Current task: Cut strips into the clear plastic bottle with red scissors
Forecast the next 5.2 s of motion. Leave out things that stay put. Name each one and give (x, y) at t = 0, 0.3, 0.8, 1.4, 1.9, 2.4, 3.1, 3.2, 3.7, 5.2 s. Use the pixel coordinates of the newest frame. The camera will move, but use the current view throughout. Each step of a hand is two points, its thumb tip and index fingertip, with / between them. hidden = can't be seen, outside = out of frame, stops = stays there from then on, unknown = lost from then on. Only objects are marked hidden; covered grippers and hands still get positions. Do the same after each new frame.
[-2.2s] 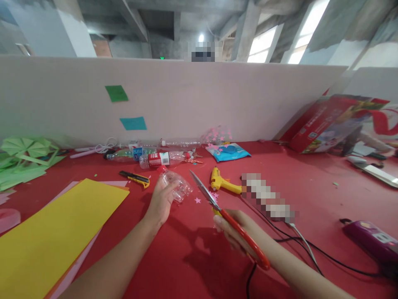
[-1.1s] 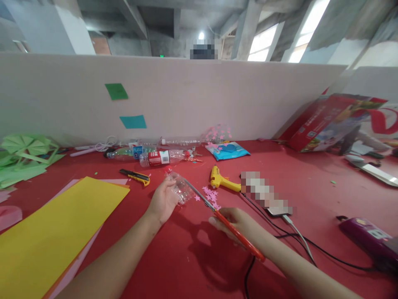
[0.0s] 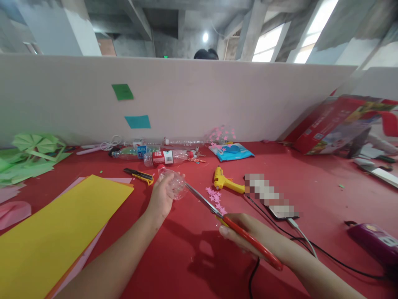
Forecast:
clear plastic bottle top with red cap: (173, 184) (173, 181) (175, 181) (177, 182) (175, 181) (177, 182) (181, 183) (181, 183) (182, 184) (184, 187)
red-handled scissors: (233, 225) (233, 226) (231, 226) (227, 227) (225, 228) (224, 228) (226, 229) (226, 228) (228, 227) (229, 225)
left hand: (174, 174)/(172, 174) (174, 173)/(173, 174) (176, 173)/(174, 175) (179, 174)/(176, 175) (177, 173)/(175, 174) (178, 175)/(176, 175) (183, 177)/(179, 176) (184, 178)/(180, 177) (187, 180)/(183, 179) (192, 187)/(186, 180)
right hand: (214, 232)/(232, 239) (215, 229)/(230, 242) (212, 226)/(228, 241) (209, 226)/(224, 242) (208, 228)/(223, 243) (205, 228)/(227, 244) (206, 228)/(225, 243) (205, 227)/(225, 243) (205, 226)/(225, 241) (207, 225)/(227, 241)

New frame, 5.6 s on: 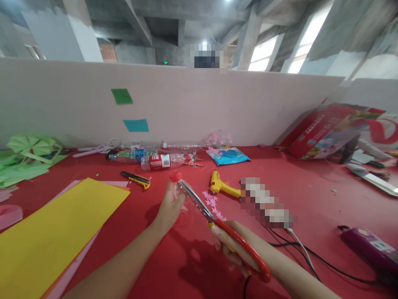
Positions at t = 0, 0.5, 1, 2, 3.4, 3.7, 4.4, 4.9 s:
clear plastic bottle top with red cap: (181, 191) (180, 191) (180, 190) (170, 185) (176, 187) stops
left hand: (188, 188)/(182, 184) (183, 185)/(175, 179) (178, 185)/(177, 179) (171, 179)/(168, 177) (177, 179)/(176, 180) (177, 178)/(175, 179) (180, 180)/(176, 179) (180, 180)/(175, 179)
right hand: (205, 226)/(219, 247) (205, 230)/(226, 240) (208, 226)/(222, 238) (212, 229)/(227, 243) (207, 233)/(222, 248) stops

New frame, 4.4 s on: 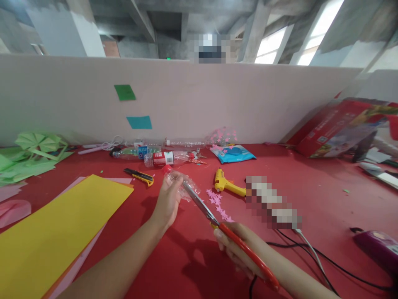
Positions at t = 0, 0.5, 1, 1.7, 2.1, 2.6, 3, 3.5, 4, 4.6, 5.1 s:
clear plastic bottle top with red cap: (181, 183) (181, 183) (181, 183) (184, 186) (184, 187) (185, 187) (186, 189) (186, 189) (177, 183) stops
left hand: (183, 177)/(180, 177) (184, 178)/(179, 176) (186, 179)/(181, 177) (189, 183)/(185, 179) (192, 186)/(186, 179) (192, 187)/(186, 180) (195, 189)/(189, 182) (194, 187)/(188, 182) (177, 177)/(175, 176) stops
right hand: (206, 229)/(224, 247) (206, 230)/(224, 245) (207, 232)/(224, 246) (205, 230)/(225, 246) (207, 226)/(225, 246) (206, 229)/(224, 245) (207, 225)/(224, 245) (208, 226)/(223, 245) (209, 225)/(226, 237) (212, 225)/(227, 238) (212, 229)/(230, 245)

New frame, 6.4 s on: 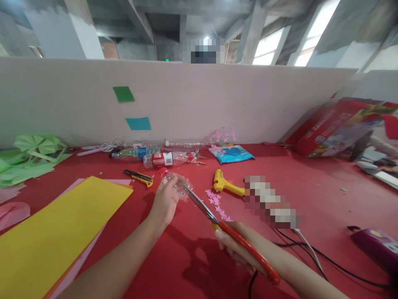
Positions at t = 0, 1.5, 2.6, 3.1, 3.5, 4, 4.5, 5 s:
left hand: (179, 177)/(177, 177) (177, 176)/(174, 176) (182, 179)/(178, 177) (186, 181)/(180, 179) (185, 181)/(180, 179) (185, 181)/(180, 178) (186, 182)/(182, 180) (187, 184)/(185, 181)
right hand: (212, 231)/(226, 248) (206, 230)/(225, 246) (204, 232)/(224, 247) (205, 227)/(223, 245) (203, 229)/(224, 247) (207, 227)/(223, 247) (204, 229)/(224, 248) (204, 229)/(225, 248)

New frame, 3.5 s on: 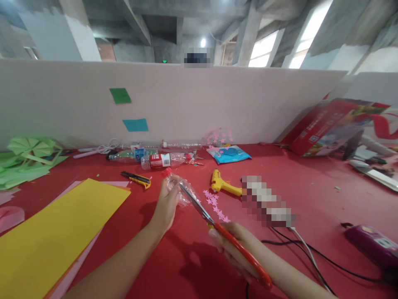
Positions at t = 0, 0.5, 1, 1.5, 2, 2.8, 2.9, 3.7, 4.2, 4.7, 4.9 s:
clear plastic bottle top with red cap: (178, 186) (177, 185) (179, 187) (180, 187) (180, 188) (171, 189) (170, 189) (175, 193) (177, 196) stops
red-handled scissors: (223, 232) (225, 230) (223, 231) (223, 230) (224, 228) (219, 228) (221, 229) (227, 210) (222, 215) (219, 218) (220, 215)
left hand: (182, 182)/(177, 180) (183, 182)/(178, 179) (183, 183)/(180, 181) (185, 185)/(182, 182) (187, 188)/(184, 183) (177, 184)/(172, 182) (174, 184)/(169, 182) (171, 187)/(171, 184) (174, 189)/(174, 185) stops
right hand: (200, 230)/(222, 247) (205, 227)/(220, 247) (201, 229)/(222, 247) (202, 229)/(222, 248) (204, 225)/(222, 246) (204, 235)/(218, 254) (206, 231)/(219, 246) (214, 210)/(221, 226) (207, 218)/(221, 229) (204, 220)/(219, 231) (205, 215)/(217, 229)

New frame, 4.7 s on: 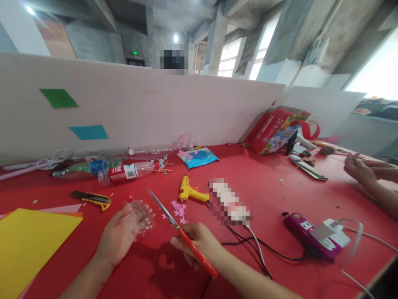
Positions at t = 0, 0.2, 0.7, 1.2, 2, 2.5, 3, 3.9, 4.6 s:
red-handled scissors: (182, 234) (183, 230) (188, 227) (189, 234) (191, 234) (189, 238) (187, 251) (193, 251) (192, 251)
left hand: (132, 207)/(137, 201) (133, 207)/(140, 202) (139, 206)/(144, 199) (137, 208)/(138, 201) (133, 211)/(139, 200) (141, 208)/(141, 202) (135, 205)/(138, 201) (135, 201)/(138, 201) (136, 200)/(139, 201)
right hand: (165, 241)/(182, 247) (167, 235)/(180, 245) (171, 228)/(183, 245) (172, 246)/(192, 248) (176, 240)/(190, 248) (173, 252)/(195, 253) (173, 275)/(202, 260) (174, 259)/(193, 269) (171, 259)/(188, 270)

